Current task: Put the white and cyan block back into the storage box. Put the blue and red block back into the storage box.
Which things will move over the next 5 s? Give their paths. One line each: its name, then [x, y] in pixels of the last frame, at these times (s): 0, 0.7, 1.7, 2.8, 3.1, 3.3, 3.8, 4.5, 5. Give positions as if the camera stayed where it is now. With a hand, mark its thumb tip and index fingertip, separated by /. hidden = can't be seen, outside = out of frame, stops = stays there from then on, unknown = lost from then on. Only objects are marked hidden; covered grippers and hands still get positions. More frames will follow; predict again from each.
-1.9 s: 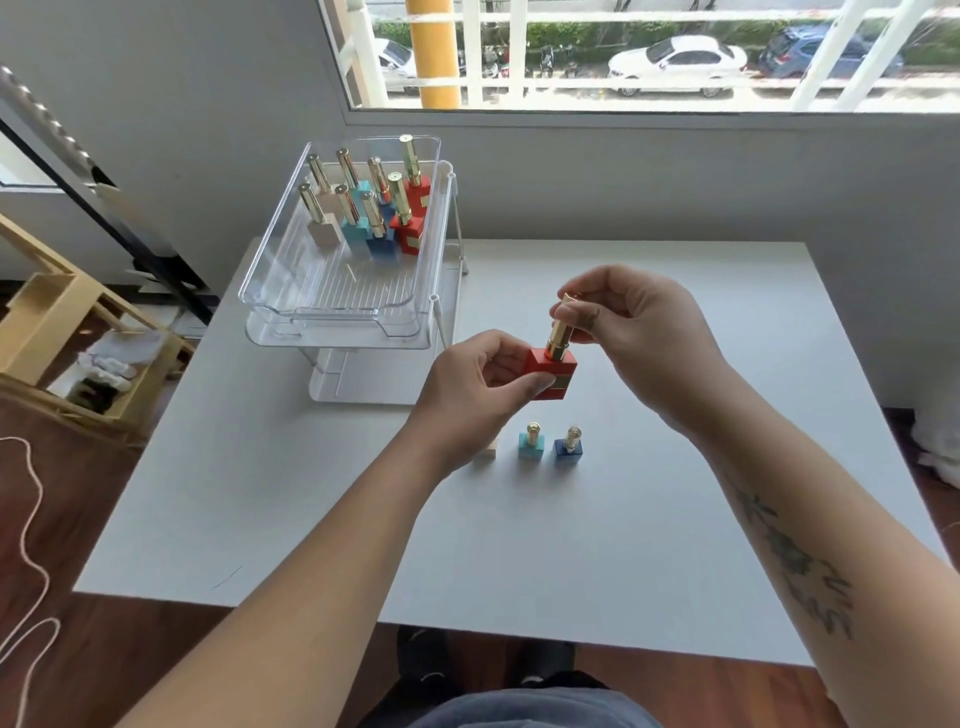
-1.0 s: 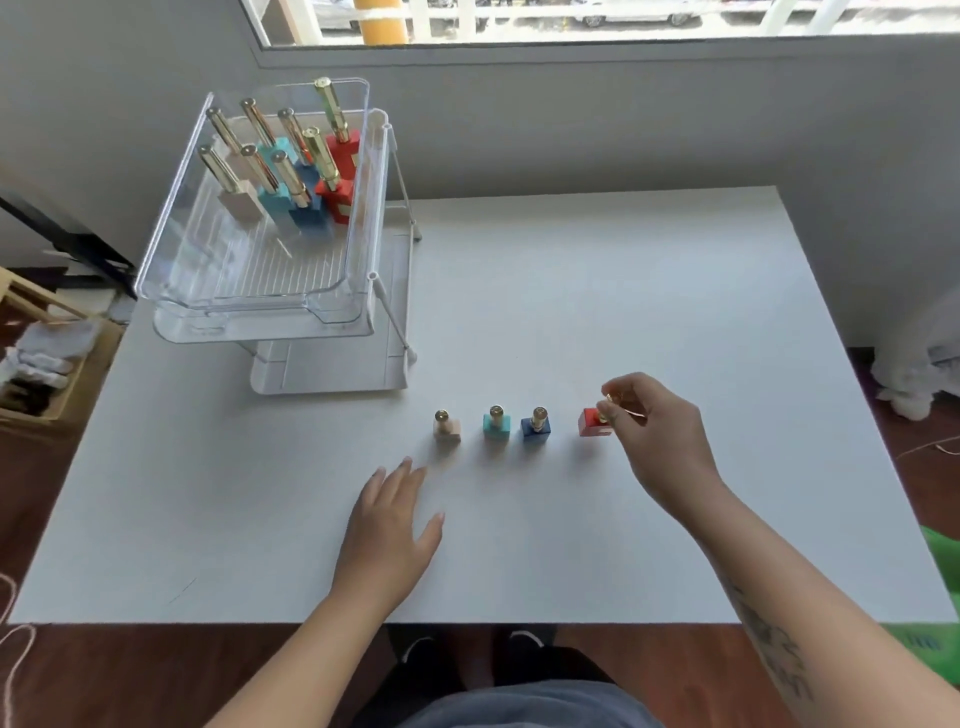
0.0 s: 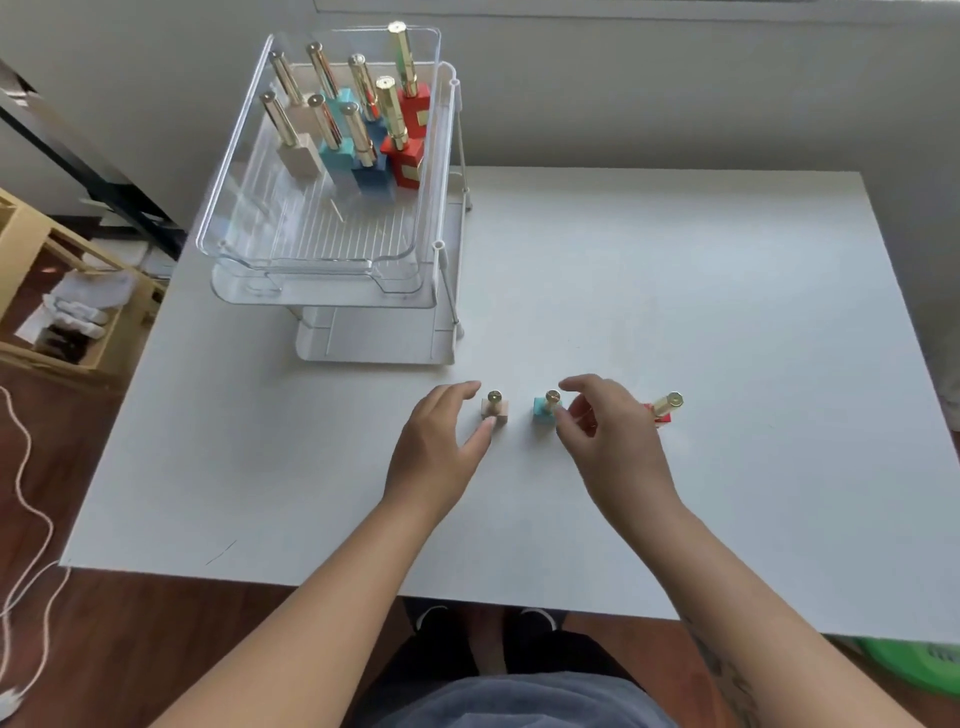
red block with gold rod: [660, 410] [660, 410] [660, 410] [660, 410] [660, 410] [660, 410] [658, 411] [399, 108] [386, 211]
blue block with gold rod: [586, 413] [586, 413] [586, 413] [586, 413] [586, 413] [586, 413] [591, 409] [332, 148] [352, 217]
cyan block with gold rod: [546, 407] [540, 398] [295, 190] [300, 220] stops
white block with gold rod: [495, 408] [500, 396] [256, 198] [262, 219] stops
left hand: [489, 419]/[477, 387] [500, 391]/[497, 384] [232, 172]/[226, 169] [540, 162]/[534, 118] [627, 329]/[614, 299] [622, 394]/[611, 364] [603, 399]/[610, 395] [317, 107]/[315, 85] [346, 190]/[346, 168]
right hand: [559, 406]/[557, 389] [550, 383]/[550, 380] [265, 140]/[278, 142] [618, 170]/[610, 166] [672, 327]/[673, 313] [661, 391]/[664, 368] [682, 384]/[676, 385] outside [351, 144]/[370, 141]

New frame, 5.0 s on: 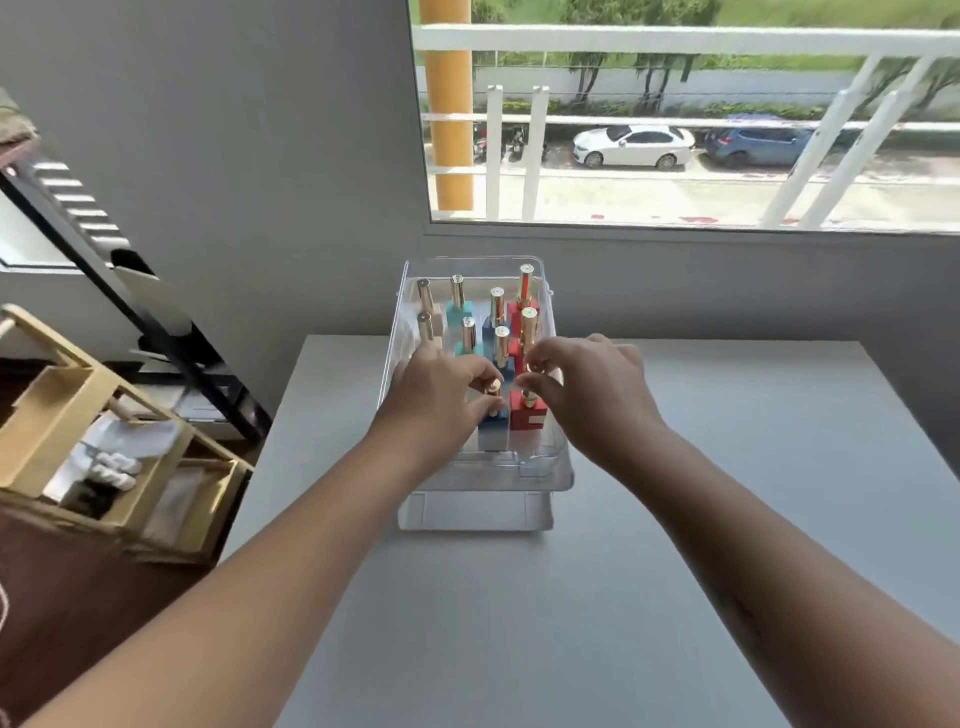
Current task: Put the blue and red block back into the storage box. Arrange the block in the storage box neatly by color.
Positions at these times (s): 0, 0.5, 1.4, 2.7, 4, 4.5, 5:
red block with gold rod: [523, 305] [523, 305] [519, 290] [520, 259] stops
blue block with gold rod: [497, 320] [497, 320] [489, 289] [493, 253] stops
red block with gold rod: [525, 342] [525, 342] [525, 342] [527, 348] [525, 287] [522, 270] [522, 270]
blue block with gold rod: [502, 357] [502, 357] [502, 357] [501, 362] [496, 286] [496, 271] [496, 271]
left hand: [504, 397]/[500, 378] [505, 335]/[493, 313] [495, 268]/[493, 256] [517, 354]/[514, 328] [511, 262]/[502, 240] [515, 312]/[514, 304] [500, 392]/[501, 368]
right hand: [520, 366]/[527, 360] [529, 305]/[534, 298] [518, 257]/[517, 251] [526, 327]/[525, 313] [526, 254]/[529, 242] [547, 307]/[544, 305] [525, 382]/[522, 366]

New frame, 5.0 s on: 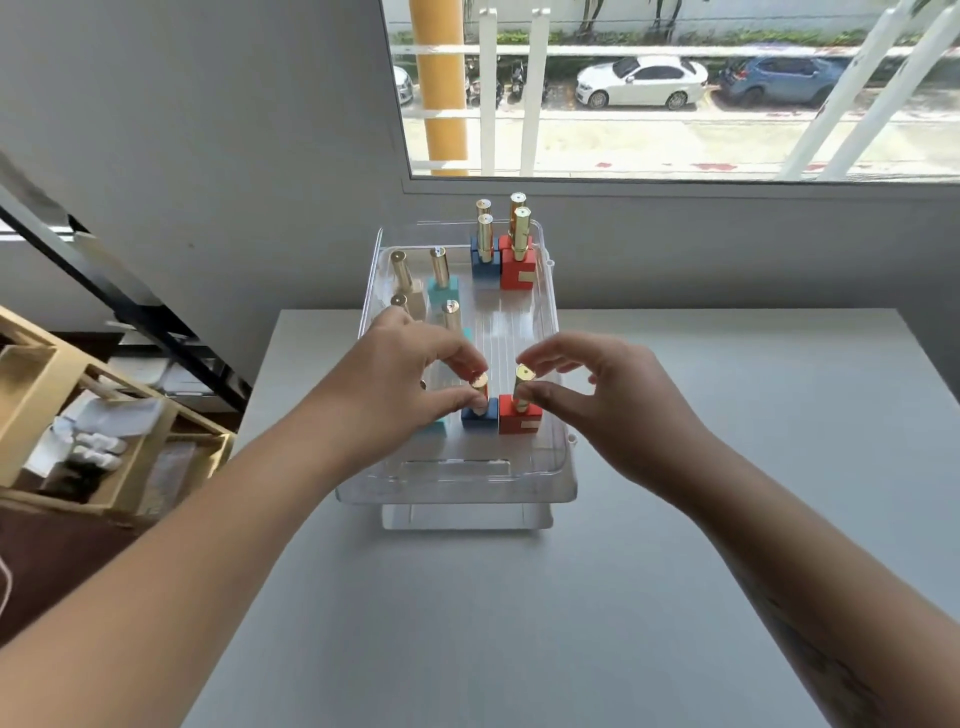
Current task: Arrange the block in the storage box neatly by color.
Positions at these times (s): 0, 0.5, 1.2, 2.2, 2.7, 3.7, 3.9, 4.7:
red block with gold rod: [521, 410] [527, 311] [518, 279] [504, 240] stops
blue block with gold rod: [480, 408] [491, 313] [487, 275] hidden hidden [464, 247] stops
cyan block with gold rod: [442, 285] hidden hidden [435, 283] [426, 251] [434, 219] stops
white block with gold rod: [406, 290] hidden hidden [396, 277] [385, 237] [367, 217] stops
cyan block with gold rod: [454, 324] [454, 324] [454, 324] [454, 324] [454, 324] [454, 324] [446, 328] [425, 254]
white block with gold rod: [399, 305] [399, 305] [399, 305] [399, 305] [399, 305] [399, 305] [401, 327] [397, 251]
left hand: [488, 397]/[489, 367] [499, 284]/[496, 272] [491, 242]/[491, 226] [404, 257]/[403, 248] [395, 221]/[394, 214] [407, 319]/[405, 290] [405, 306]/[403, 294] [390, 233]/[396, 225]
right hand: [518, 386]/[514, 365] [527, 270]/[528, 260] [519, 233]/[523, 214] [426, 256]/[438, 255] [436, 231]/[427, 223] [417, 307]/[427, 287] [426, 299]/[438, 293] [417, 230]/[433, 233]

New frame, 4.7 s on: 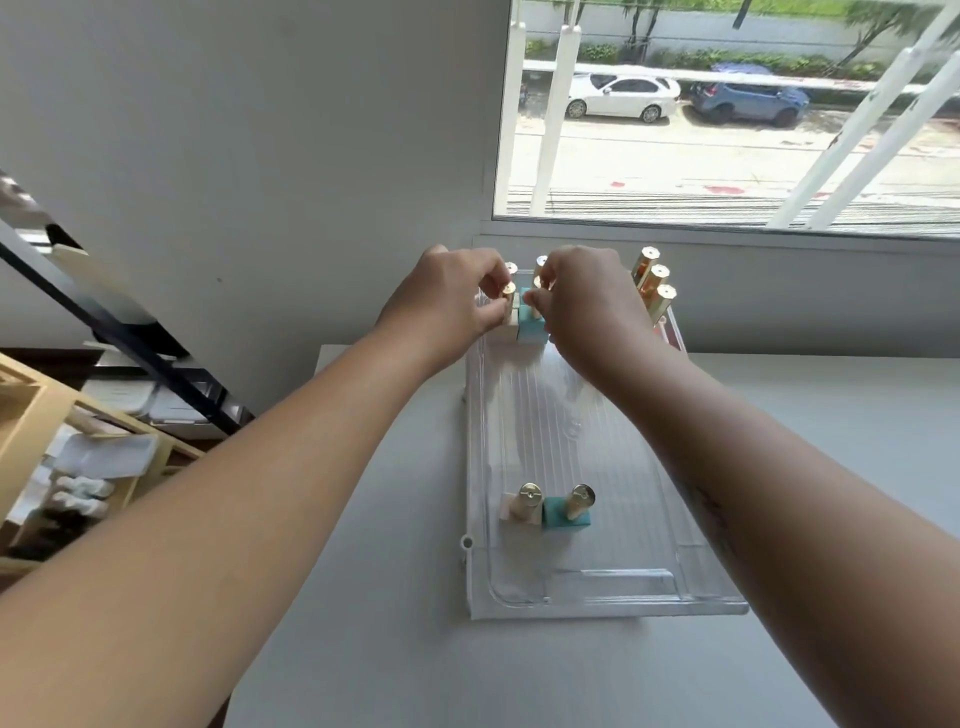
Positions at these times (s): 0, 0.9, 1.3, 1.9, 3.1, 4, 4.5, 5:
cyan block with gold rod: [570, 509] [570, 509] [570, 509] [584, 403] [539, 331] stops
white block with gold rod: [523, 506] [523, 506] [523, 506] [526, 428] [504, 331] stops
left hand: [502, 294]/[507, 285] [536, 400]/[526, 394] [535, 525]/[525, 480] [530, 411]/[526, 405] [483, 351]/[476, 321] [477, 361]/[462, 329] [622, 372]/[570, 316] [640, 349]/[583, 307]
right hand: [532, 292]/[546, 293] [578, 397]/[563, 393] [574, 541]/[563, 494] [591, 381]/[582, 371] [520, 357]/[541, 303] [520, 362]/[551, 305] [666, 500]/[702, 419] [702, 533]/[731, 434]

